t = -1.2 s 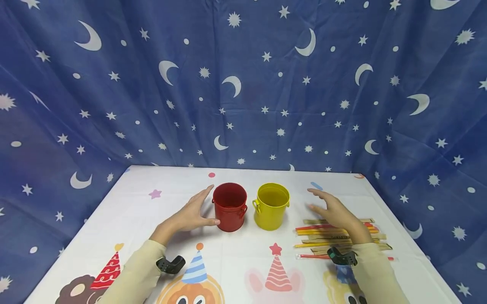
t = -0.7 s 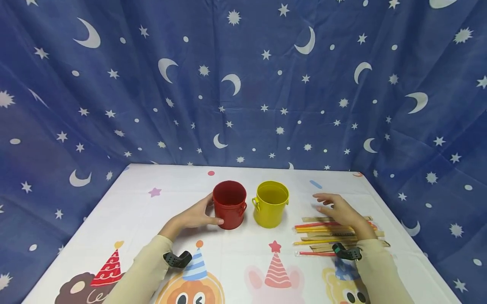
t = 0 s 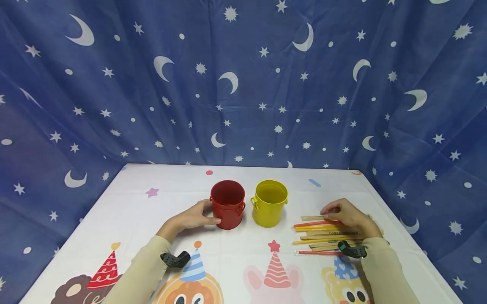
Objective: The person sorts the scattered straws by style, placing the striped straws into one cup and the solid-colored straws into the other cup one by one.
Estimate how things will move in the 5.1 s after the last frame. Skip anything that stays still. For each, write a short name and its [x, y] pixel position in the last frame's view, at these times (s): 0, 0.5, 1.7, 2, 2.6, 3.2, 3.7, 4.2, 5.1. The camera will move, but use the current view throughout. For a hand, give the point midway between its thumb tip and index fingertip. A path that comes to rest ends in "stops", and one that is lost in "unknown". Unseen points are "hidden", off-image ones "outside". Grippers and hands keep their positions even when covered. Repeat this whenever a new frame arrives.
brown paper-wrapped straw: [335, 218] [333, 217] [344, 173] [338, 165] [303, 159] [275, 169] [260, 177] [256, 180] [246, 190]
right hand: [321, 216] [321, 217] [345, 168] [340, 158] [309, 153] [282, 162] [265, 170] [259, 175] [274, 167]

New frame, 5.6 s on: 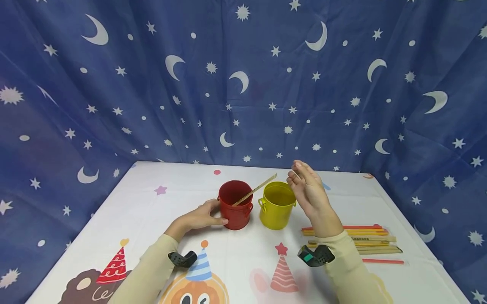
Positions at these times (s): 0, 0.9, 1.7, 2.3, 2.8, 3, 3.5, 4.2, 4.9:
brown paper-wrapped straw: [356, 238] [356, 238] [356, 238] [355, 239] [353, 238] [352, 238] [351, 238] [350, 235] [345, 222]
right hand: [295, 163] [320, 198] [341, 234] [341, 238] [342, 237] [341, 237] [339, 237] [341, 234] [341, 219]

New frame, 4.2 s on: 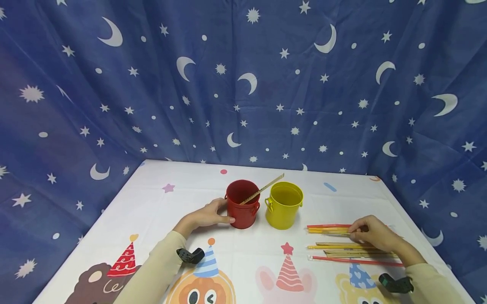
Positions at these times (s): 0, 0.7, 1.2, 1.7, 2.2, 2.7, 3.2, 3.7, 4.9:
brown paper-wrapped straw: [358, 236] [353, 222] [345, 208] [332, 184] [321, 169] [313, 168] [296, 173] [290, 176] [262, 191]
right hand: [348, 235] [348, 220] [341, 206] [329, 183] [317, 169] [314, 168] [300, 170] [294, 172] [287, 176]

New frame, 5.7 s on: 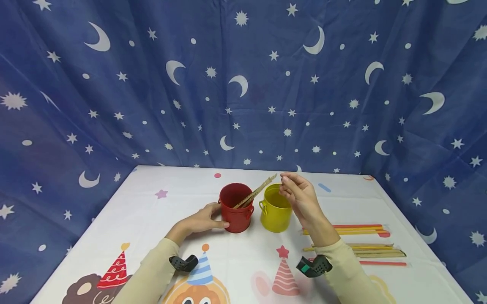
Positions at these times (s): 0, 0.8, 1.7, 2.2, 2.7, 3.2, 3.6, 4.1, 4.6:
brown paper-wrapped straw: [354, 245] [354, 245] [354, 245] [349, 244] [350, 245] [353, 245] [353, 245] [352, 246] [346, 229]
right hand: [281, 178] [302, 195] [335, 233] [341, 244] [341, 245] [341, 245] [342, 245] [342, 245] [340, 230]

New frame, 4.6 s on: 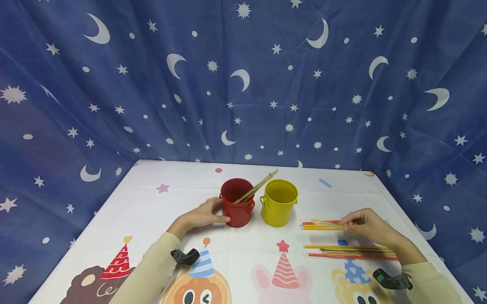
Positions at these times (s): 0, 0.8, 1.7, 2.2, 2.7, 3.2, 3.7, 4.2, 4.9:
brown paper-wrapped straw: [347, 225] [324, 192] [316, 167] [298, 172] [288, 175] [288, 173] [277, 179] [273, 180] [259, 191]
right hand: [340, 226] [321, 193] [311, 167] [297, 171] [291, 172] [289, 172] [279, 178] [275, 179] [282, 175]

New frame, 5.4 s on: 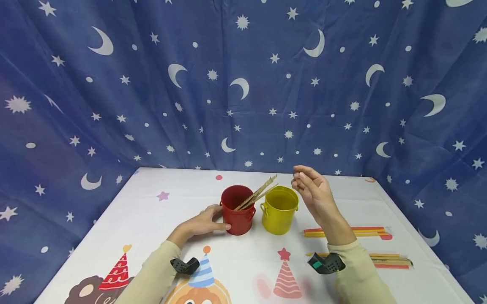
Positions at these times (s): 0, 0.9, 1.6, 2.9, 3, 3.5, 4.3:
brown paper-wrapped straw: [371, 258] [371, 258] [371, 258] [362, 257] [362, 257] [359, 257] [355, 244]
right hand: [294, 173] [326, 179] [343, 251] [346, 254] [347, 254] [345, 254] [343, 242]

